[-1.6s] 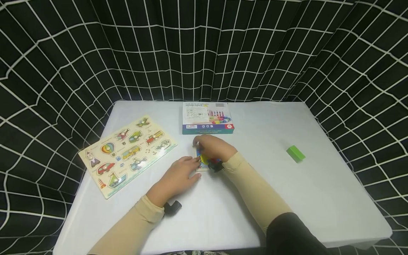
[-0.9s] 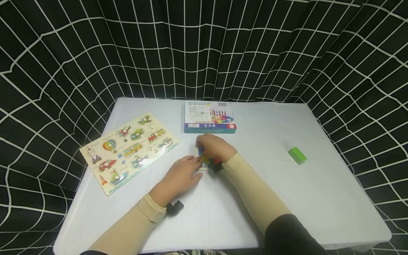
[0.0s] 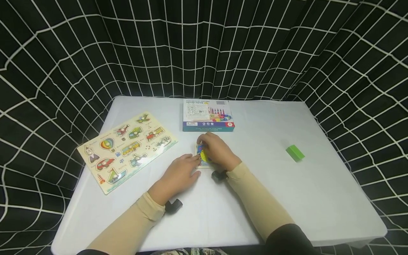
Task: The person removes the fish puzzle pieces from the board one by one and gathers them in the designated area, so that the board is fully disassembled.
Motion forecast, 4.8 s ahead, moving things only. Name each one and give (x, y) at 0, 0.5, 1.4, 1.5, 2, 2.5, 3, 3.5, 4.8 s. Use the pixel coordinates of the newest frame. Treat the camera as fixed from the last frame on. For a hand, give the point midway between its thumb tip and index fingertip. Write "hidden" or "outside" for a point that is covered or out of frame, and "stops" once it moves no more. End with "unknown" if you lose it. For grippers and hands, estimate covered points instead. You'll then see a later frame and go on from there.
blue corner jigsaw piece: (200, 149) (199, 150) (229, 144) stops
blue and yellow fish-back jigsaw piece: (208, 149) (208, 149) (208, 149) (208, 149) (208, 149) (206, 150) (205, 150) (237, 142) (241, 146)
right hand: (205, 146) (204, 149) (234, 142) (234, 142) (211, 148) (209, 149) (209, 149) (242, 138) (217, 152)

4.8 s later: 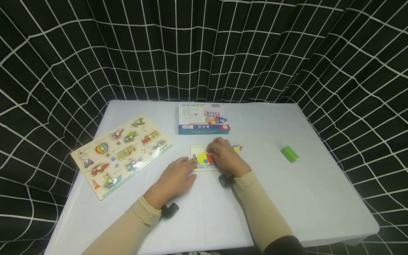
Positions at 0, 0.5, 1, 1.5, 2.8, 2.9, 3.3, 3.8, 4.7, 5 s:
blue and red corner jigsaw piece: (211, 151) (211, 151) (215, 147) (247, 147) stops
blue and yellow fish-tail jigsaw piece: (196, 157) (196, 157) (196, 157) (196, 157) (197, 157) (198, 157) (197, 157) (197, 158) (227, 155) (226, 155)
right hand: (213, 154) (214, 152) (221, 144) (254, 144) (201, 157) (201, 157) (202, 157) (202, 157) (234, 154) (234, 154)

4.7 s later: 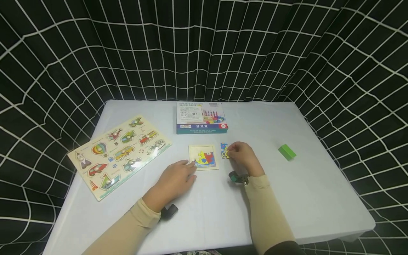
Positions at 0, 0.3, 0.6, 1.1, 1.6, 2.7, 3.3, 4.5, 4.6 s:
yellow fish-body jigsaw piece: (202, 157) (202, 157) (202, 157) (202, 157) (203, 154) (203, 155) (231, 148) (234, 154) (234, 154)
right hand: (233, 153) (233, 154) (226, 150) (206, 155) (206, 154) (207, 154) (235, 144) (241, 153) (230, 151)

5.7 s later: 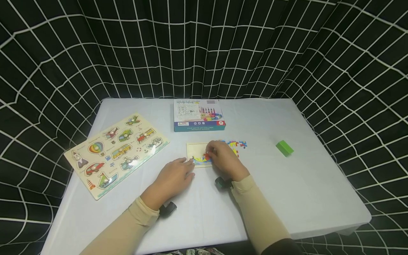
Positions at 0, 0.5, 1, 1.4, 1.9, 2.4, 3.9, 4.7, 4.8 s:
red fish-face jigsaw piece: (208, 154) (231, 143) (243, 153) stops
light blue and yellow corner jigsaw piece: (196, 161) (196, 161) (196, 161) (196, 161) (196, 161) (194, 161) (219, 151) (224, 161) (224, 162)
right hand: (212, 154) (236, 142) (249, 152) (249, 152) (213, 151) (199, 160) (224, 150) (232, 160) (232, 158)

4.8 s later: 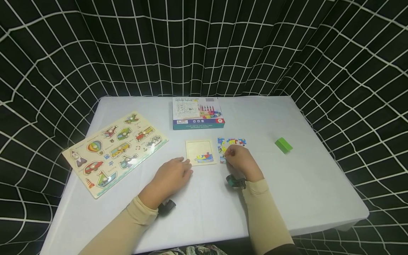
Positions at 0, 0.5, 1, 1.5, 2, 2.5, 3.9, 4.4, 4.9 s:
yellow and blue fish-belly jigsaw piece: (200, 158) (200, 158) (200, 158) (201, 158) (235, 152) (234, 160) stops
red and light blue corner jigsaw piece: (208, 157) (208, 157) (208, 157) (208, 157) (208, 157) (208, 157) (209, 156) (224, 149) hidden
right hand: (231, 156) (203, 159) (204, 159) (207, 158) (241, 152) (243, 161) (211, 159) (228, 148) unknown

